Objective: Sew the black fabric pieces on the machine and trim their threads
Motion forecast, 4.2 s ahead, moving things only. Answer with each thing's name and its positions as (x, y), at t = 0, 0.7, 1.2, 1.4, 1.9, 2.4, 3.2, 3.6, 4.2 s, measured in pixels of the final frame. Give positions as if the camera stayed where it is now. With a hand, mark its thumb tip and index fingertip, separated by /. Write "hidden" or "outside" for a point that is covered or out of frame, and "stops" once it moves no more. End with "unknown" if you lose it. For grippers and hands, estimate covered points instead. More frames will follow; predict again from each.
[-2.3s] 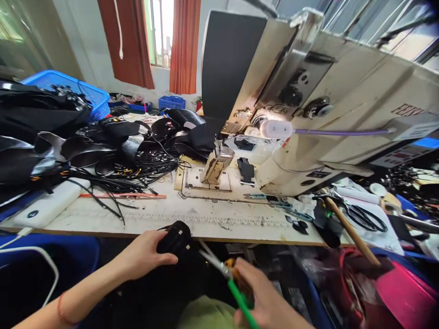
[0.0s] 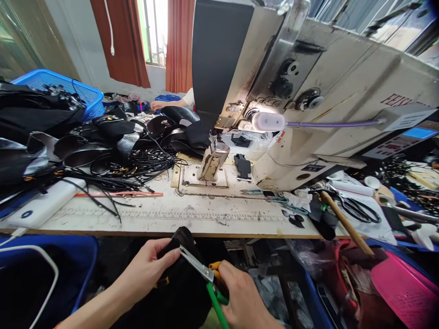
scissors with green and yellow handles: (211, 278) (209, 278) (233, 235) (221, 237) (232, 248) (233, 241) (236, 242) (238, 255) (234, 251)
black fabric piece with small tabs: (180, 274) (178, 275) (169, 278) (168, 268) (183, 277) (181, 290) (182, 289) (183, 292) (183, 294)
left hand: (187, 248)/(185, 261) (189, 248)/(183, 264) (170, 245)/(170, 250) (175, 221)/(179, 215) (185, 262)/(185, 251) (195, 268)/(185, 264) (196, 269)/(186, 259) (192, 267)/(189, 255) (192, 270)/(189, 256)
right hand: (218, 294)/(220, 289) (215, 293)/(218, 293) (210, 266)/(214, 250) (194, 263)/(213, 249) (228, 268)/(239, 243) (240, 237)/(244, 231) (243, 245)/(244, 251) (258, 257)/(250, 255) (254, 251)/(246, 249)

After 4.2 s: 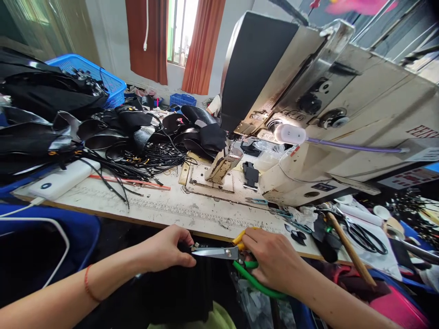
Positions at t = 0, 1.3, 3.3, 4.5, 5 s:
scissors with green and yellow handles: (237, 254) (245, 214) stops
black fabric piece with small tabs: (184, 285) (149, 285) hidden hidden hidden
black fabric piece with small tabs: hidden hidden hidden (201, 194) (184, 235)
left hand: (195, 264)/(192, 251) (145, 245)/(152, 264) unknown
right hand: (256, 257)/(249, 254) (157, 260)/(162, 244) (149, 275)/(153, 276) (229, 201)/(229, 188) (207, 232)/(213, 218)

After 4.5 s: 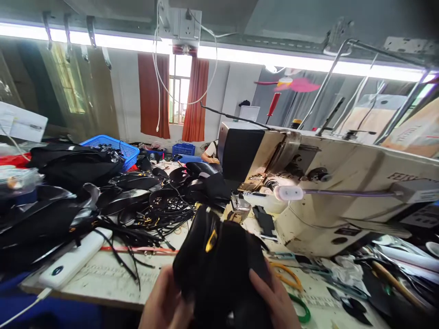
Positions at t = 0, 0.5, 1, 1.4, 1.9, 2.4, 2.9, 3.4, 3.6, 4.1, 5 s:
scissors with green and yellow handles: (288, 285) (288, 285) (274, 283) (283, 289) outside outside outside outside outside outside outside
black fabric piece with small tabs: (221, 270) outside (204, 325) outside outside outside outside outside outside outside outside
left hand: (176, 260)/(174, 252) (199, 280)/(186, 267) (193, 282)/(182, 281) outside outside outside outside outside outside outside outside
right hand: (252, 276)/(248, 252) (236, 325)/(238, 297) (278, 298)/(266, 276) (293, 314)/(285, 290) outside outside outside outside outside outside outside

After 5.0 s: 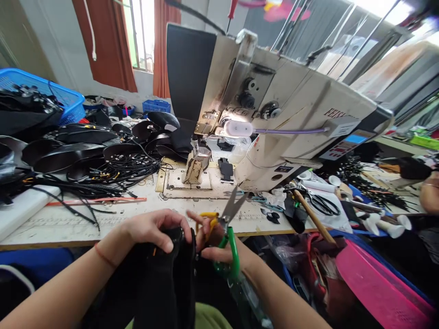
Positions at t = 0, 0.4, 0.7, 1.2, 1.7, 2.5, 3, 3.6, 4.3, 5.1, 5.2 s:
scissors with green and yellow handles: (225, 227) (199, 232) (210, 240) (227, 234) (227, 237) (228, 244) (227, 248) (224, 248) (228, 207) stops
black fabric piece with small tabs: (168, 279) (161, 271) (163, 277) (162, 276) (163, 275) (169, 277) (169, 276) (171, 279) (174, 272) (170, 280) (170, 280)
left hand: (172, 254)/(183, 243) (156, 249)/(158, 240) (164, 258)/(163, 257) (171, 254)/(168, 251) (172, 252)/(170, 247) (174, 259)/(174, 250) (179, 260)/(180, 247) (181, 265)/(182, 250) (168, 248)/(182, 225) (165, 259)/(170, 253) (165, 259)/(169, 253)
right hand: (204, 258)/(209, 239) (174, 257)/(191, 243) (205, 258)/(211, 240) (241, 232)/(236, 224) (233, 242)/(236, 232) (237, 247)/(238, 242) (241, 252)/(236, 249) (244, 246)/(235, 243) (231, 215)/(231, 208) (191, 261)/(192, 262) (190, 261)/(192, 262)

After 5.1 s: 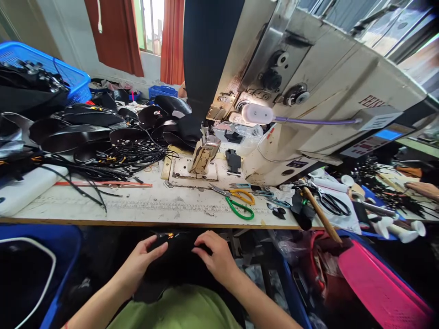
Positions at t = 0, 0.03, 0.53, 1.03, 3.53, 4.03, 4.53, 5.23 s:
black fabric piece with small tabs: (174, 262) (174, 263) (175, 267) (187, 268) outside outside hidden hidden
black fabric piece with small tabs: hidden hidden hidden hidden hidden hidden (170, 242) (199, 247)
right hand: (194, 247)/(196, 248) (194, 247)/(196, 248) (196, 253)/(197, 255) (208, 253)/(204, 245) unknown

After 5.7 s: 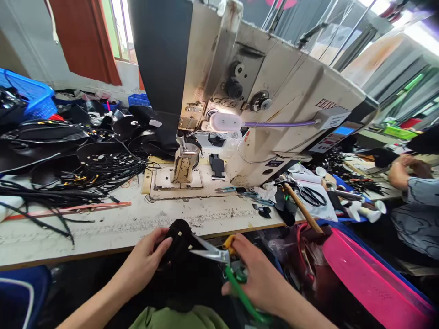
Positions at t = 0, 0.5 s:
scissors with green and yellow handles: (227, 258) (227, 278)
black fabric piece with small tabs: (180, 267) (174, 279)
left hand: (174, 240)/(174, 239) (175, 248)/(178, 255)
right hand: (222, 274)/(230, 253) (221, 287)/(234, 277)

